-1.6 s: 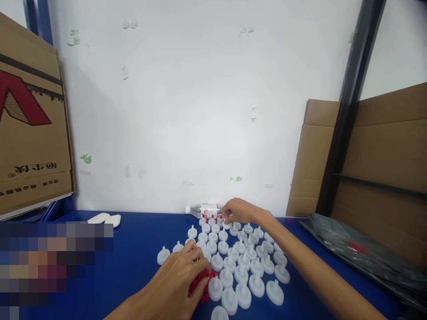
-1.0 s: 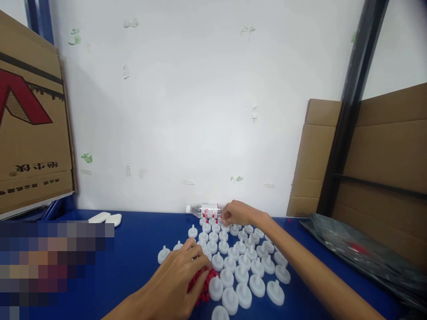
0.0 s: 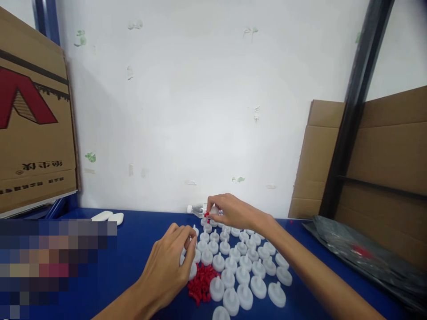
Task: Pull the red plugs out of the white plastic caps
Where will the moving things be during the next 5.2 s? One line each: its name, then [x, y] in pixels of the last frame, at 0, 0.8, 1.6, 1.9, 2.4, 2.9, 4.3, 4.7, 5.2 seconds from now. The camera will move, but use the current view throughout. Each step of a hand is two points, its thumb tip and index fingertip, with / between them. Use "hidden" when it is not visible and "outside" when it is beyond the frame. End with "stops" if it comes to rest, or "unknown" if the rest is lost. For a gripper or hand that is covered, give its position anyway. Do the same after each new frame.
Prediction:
white plastic cap: [215, 214] [202, 229] [220, 220] hidden hidden hidden hidden hidden hidden
white plastic cap: hidden hidden hidden hidden hidden [203, 223] [215, 215] hidden hidden
left hand: [193, 239]/[194, 246] [194, 229]/[187, 250] [209, 269]/[219, 269] [211, 275]/[215, 287] [204, 254]/[206, 268] [193, 231]/[191, 236] [205, 265]/[211, 271] [206, 272]/[210, 281] [202, 256]/[207, 266]
right hand: [211, 216]/[209, 215] [204, 231]/[198, 234] [216, 221]/[216, 215] [215, 225]/[214, 220] [204, 224]/[213, 233] [198, 234]/[186, 211] [210, 212]/[216, 221] [228, 218]/[227, 213] [226, 211]/[226, 206]

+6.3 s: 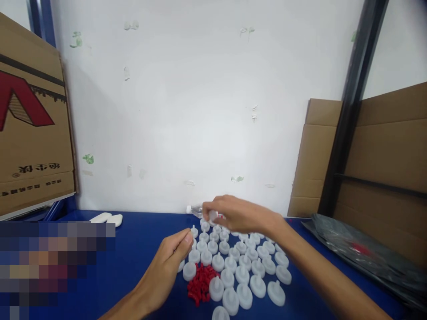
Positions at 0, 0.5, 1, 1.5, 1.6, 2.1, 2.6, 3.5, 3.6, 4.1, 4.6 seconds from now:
white plastic cap: [213, 215] [236, 213] hidden hidden hidden hidden hidden hidden hidden hidden hidden
white plastic cap: [221, 223] [221, 223] [221, 223] [221, 223] [221, 223] hidden hidden [219, 211] [214, 215] [202, 233] [228, 204]
small red plug: hidden [221, 217] [221, 217] [221, 217] [221, 217] hidden hidden hidden [207, 215] hidden hidden
left hand: [194, 233]/[185, 255] [206, 258]/[207, 273] [205, 259]/[207, 273] [205, 260]/[206, 273] [205, 259]/[206, 273] [203, 260]/[207, 270] [203, 259]/[207, 270] [196, 246]/[203, 246] [194, 240]/[197, 238] [195, 235]/[195, 252] [204, 250]/[199, 267]
right hand: [215, 224]/[208, 222] [227, 216]/[226, 212] [230, 225]/[227, 220] [227, 224]/[226, 220] [223, 220]/[222, 217] [209, 227]/[203, 226] [207, 228]/[209, 225] [214, 216]/[213, 211] [211, 225]/[206, 213] [200, 252]/[197, 238] [222, 203]/[222, 205]

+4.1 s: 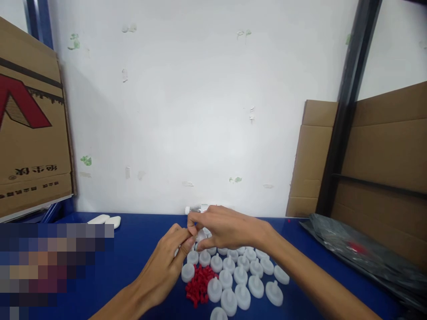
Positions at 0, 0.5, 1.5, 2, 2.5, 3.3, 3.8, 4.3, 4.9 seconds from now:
white plastic cap: [201, 234] [227, 205] [223, 223] hidden hidden hidden hidden hidden hidden
white plastic cap: [212, 224] [212, 224] [212, 224] [209, 225] [206, 227] [209, 207] [213, 218] [213, 223] hidden
small red plug: [212, 218] [212, 218] [212, 218] [206, 221] [198, 226] hidden hidden hidden hidden
left hand: [194, 236]/[194, 254] [203, 251]/[198, 268] [202, 260]/[210, 266] [203, 264]/[212, 263] [192, 239]/[195, 232] [202, 257]/[201, 270] [201, 258]/[203, 270] [200, 257]/[203, 266] [202, 267]/[211, 268]
right hand: [199, 253]/[196, 239] [221, 204]/[221, 205] [219, 226]/[217, 221] [209, 227]/[213, 224] [205, 238]/[198, 220] [210, 210]/[207, 207] [209, 219]/[209, 212] [209, 221]/[210, 214] [199, 219]/[204, 228]

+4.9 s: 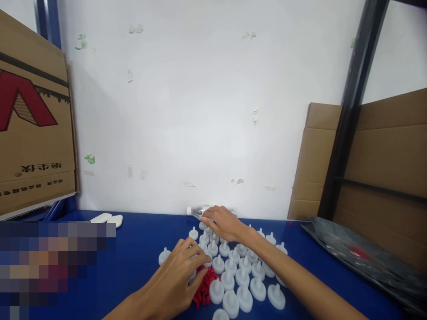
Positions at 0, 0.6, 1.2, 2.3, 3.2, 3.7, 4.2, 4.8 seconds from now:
white plastic cap: [206, 220] [209, 215] [198, 231] hidden [203, 224] stops
left hand: [204, 267]/[213, 269] [189, 237]/[195, 229] [189, 234]/[189, 240] [203, 259]/[203, 272] [199, 250]/[202, 263] unknown
right hand: [201, 219]/[205, 228] [197, 224]/[198, 216] [193, 244]/[191, 232] [202, 220]/[207, 230] [210, 206]/[218, 218] [265, 213]/[267, 222] [272, 221]/[276, 232] [270, 231]/[275, 231]

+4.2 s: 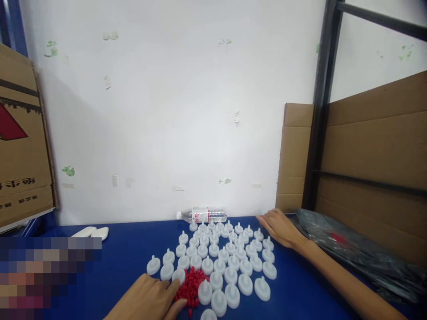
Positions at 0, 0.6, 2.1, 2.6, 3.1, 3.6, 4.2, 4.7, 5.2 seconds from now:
left hand: [179, 295]/[174, 303] [153, 226]/[150, 234] [157, 232]/[155, 233] [156, 232]/[155, 235] [158, 234]/[154, 234] [158, 238]/[154, 235] stops
right hand: [258, 218]/[263, 228] [258, 227]/[263, 227] [257, 235]/[259, 231] stops

